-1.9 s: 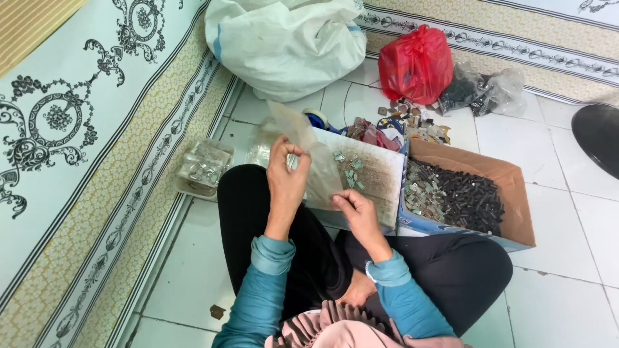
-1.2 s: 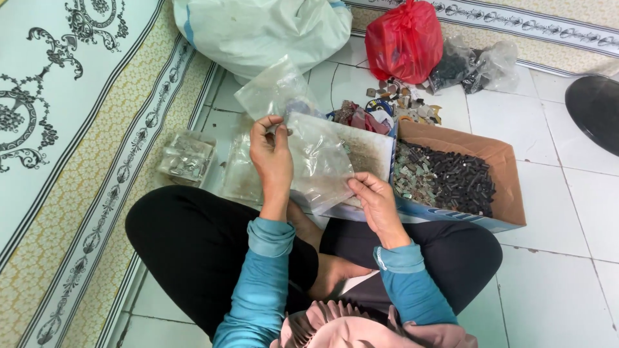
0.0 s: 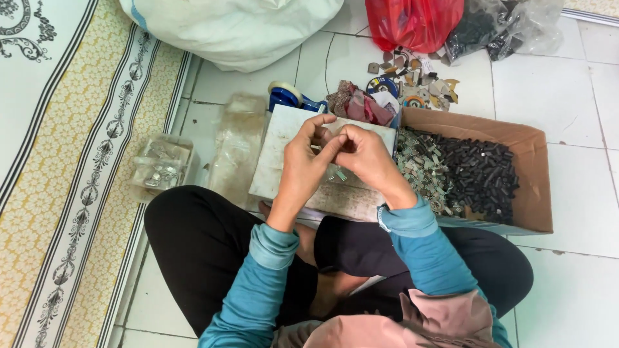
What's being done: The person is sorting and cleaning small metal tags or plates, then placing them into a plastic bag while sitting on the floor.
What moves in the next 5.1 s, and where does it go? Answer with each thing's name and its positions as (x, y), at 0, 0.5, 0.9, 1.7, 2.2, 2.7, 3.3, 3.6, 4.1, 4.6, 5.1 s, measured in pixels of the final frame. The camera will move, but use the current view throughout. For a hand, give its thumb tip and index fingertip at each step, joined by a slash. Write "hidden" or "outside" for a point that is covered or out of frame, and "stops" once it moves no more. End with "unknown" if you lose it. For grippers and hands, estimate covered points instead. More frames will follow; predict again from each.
clear plastic bag: (329, 159) (315, 155) (298, 150) (280, 177) (279, 177) (283, 161) (293, 160) (309, 163) (263, 149) (283, 164) (303, 168)
small metal tag: hidden hidden (345, 182) (341, 155) (275, 150) hidden hidden hidden hidden hidden hidden
small metal tag: hidden hidden hidden hidden hidden (335, 163) (340, 168) (317, 151) hidden hidden hidden
left hand: (342, 138)/(333, 119) (296, 155)/(297, 134) (275, 152)/(277, 130) (263, 155)/(266, 150) (273, 145)/(276, 142) (264, 158)/(275, 149) (269, 166)/(283, 146) (287, 166)/(301, 148) (234, 166)/(246, 127) (259, 171)/(275, 144) (283, 171)/(294, 153)
right hand: (327, 156)/(336, 148) (343, 154)/(345, 151) (341, 185)/(345, 181) (345, 159)/(347, 147) (279, 167)/(272, 147) (335, 169)/(336, 161) (339, 172)/(343, 167) (318, 155)/(320, 146) (343, 177)/(339, 161) (345, 185)/(345, 171) (338, 172)/(344, 166)

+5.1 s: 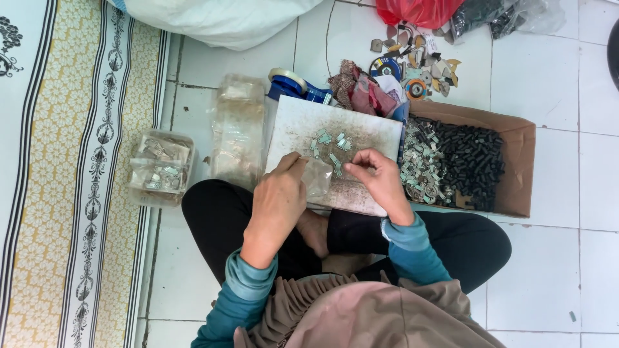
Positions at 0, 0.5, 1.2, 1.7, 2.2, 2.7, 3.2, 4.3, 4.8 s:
clear plastic bag: (316, 179) (305, 176) (328, 168) (332, 167) (324, 158) (327, 162) (322, 161) (319, 172) (317, 164)
left hand: (296, 183)/(306, 161) (283, 185)/(291, 155) (306, 177)/(314, 146) (311, 173)/(321, 147) (297, 169)/(310, 133) (300, 174)/(312, 138) (304, 168)/(310, 142) (293, 186)/(302, 149) (295, 173)/(300, 146)
right hand: (346, 169)/(351, 163) (346, 155)/(348, 147) (342, 169)/(345, 164) (350, 168)/(356, 162) (342, 167)/(342, 157) (334, 174)/(342, 169) (328, 160)/(335, 151) (334, 164)/(337, 156) (337, 157)/(339, 149)

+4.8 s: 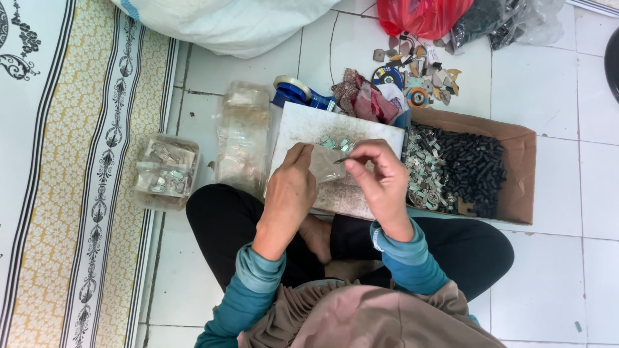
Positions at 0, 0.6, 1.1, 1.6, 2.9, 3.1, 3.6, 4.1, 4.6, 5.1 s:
clear plastic bag: (327, 165) (316, 150) (316, 158) (322, 159) (328, 162) (332, 158) (320, 164) (326, 170) (322, 170) (327, 166)
left hand: (305, 174)/(311, 148) (295, 159)/(299, 130) (290, 170)/(297, 133) (302, 166)/(306, 140) (310, 165)/(316, 140) (315, 165)/(321, 137) (297, 176)/(304, 140) (309, 181)/(314, 154) (304, 178)/(309, 153) (307, 175)/(312, 148)
right hand: (346, 158)/(349, 151) (332, 163)/(332, 152) (337, 165)/(338, 157) (336, 151)/(336, 140) (360, 147)/(363, 144) (346, 153)/(351, 147) (337, 154)/(338, 148) (341, 163)/(339, 155) (347, 156)/(346, 149) (359, 154)/(351, 143)

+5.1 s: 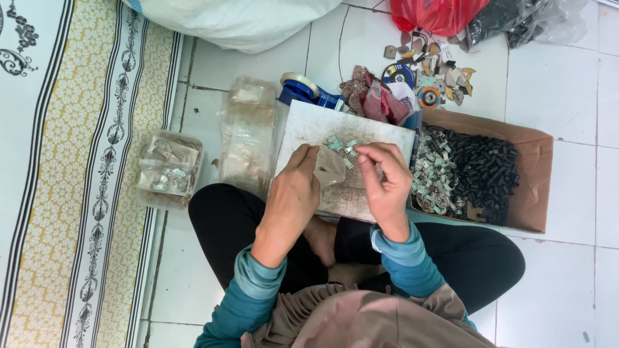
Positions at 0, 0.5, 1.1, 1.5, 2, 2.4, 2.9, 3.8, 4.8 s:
right hand: (363, 155)/(355, 143) (345, 164)/(346, 154) (343, 168)/(346, 163) (373, 165)/(378, 158) (378, 149)/(378, 139) (360, 160)/(365, 144) (361, 159)/(360, 154) (350, 144)/(351, 135) (350, 159)/(349, 153)

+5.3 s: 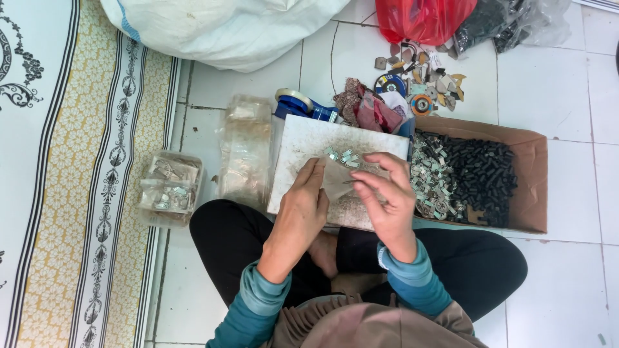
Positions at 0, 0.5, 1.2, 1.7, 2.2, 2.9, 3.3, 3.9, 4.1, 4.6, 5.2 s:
clear plastic bag: (336, 180) (326, 174) (326, 176) (326, 177) (336, 178) (330, 182) (337, 175) (332, 177) (325, 176) (326, 177) (335, 161)
left hand: (320, 193)/(322, 159) (309, 188)/(311, 151) (309, 193)/(311, 157) (310, 191)/(312, 160) (317, 198)/(320, 157) (310, 194)/(318, 162) (316, 192)/(323, 157) (314, 192)/(317, 152) (306, 192)/(309, 152) (307, 192)/(309, 150) (318, 173)/(320, 141)
right hand: (355, 179)/(350, 169) (375, 153)/(375, 144) (345, 163)/(350, 159) (361, 170)/(363, 163) (369, 157)/(367, 147) (350, 160)/(351, 154) (365, 178)/(370, 170) (375, 154)/(374, 147) (349, 179)/(354, 169) (344, 188)/(356, 185) (368, 163)/(383, 162)

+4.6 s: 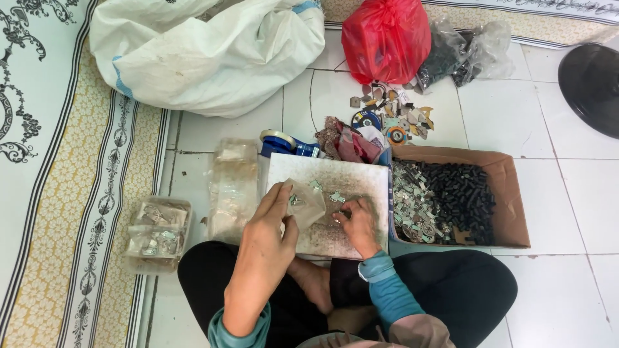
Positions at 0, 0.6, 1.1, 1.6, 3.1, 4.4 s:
clear plastic bag: (307, 206) (315, 191) (307, 189) (302, 189) (307, 188) (307, 192)
left hand: (290, 222)/(288, 183) (301, 203)/(299, 174) (290, 205)/(290, 170) (286, 206)/(284, 169) (294, 200)/(293, 172) (295, 203)/(293, 175)
right hand: (333, 215)/(344, 212) (347, 189)/(361, 186) (334, 175)/(340, 167) (332, 190)/(337, 186) (320, 187)/(329, 181) (334, 176)/(338, 170)

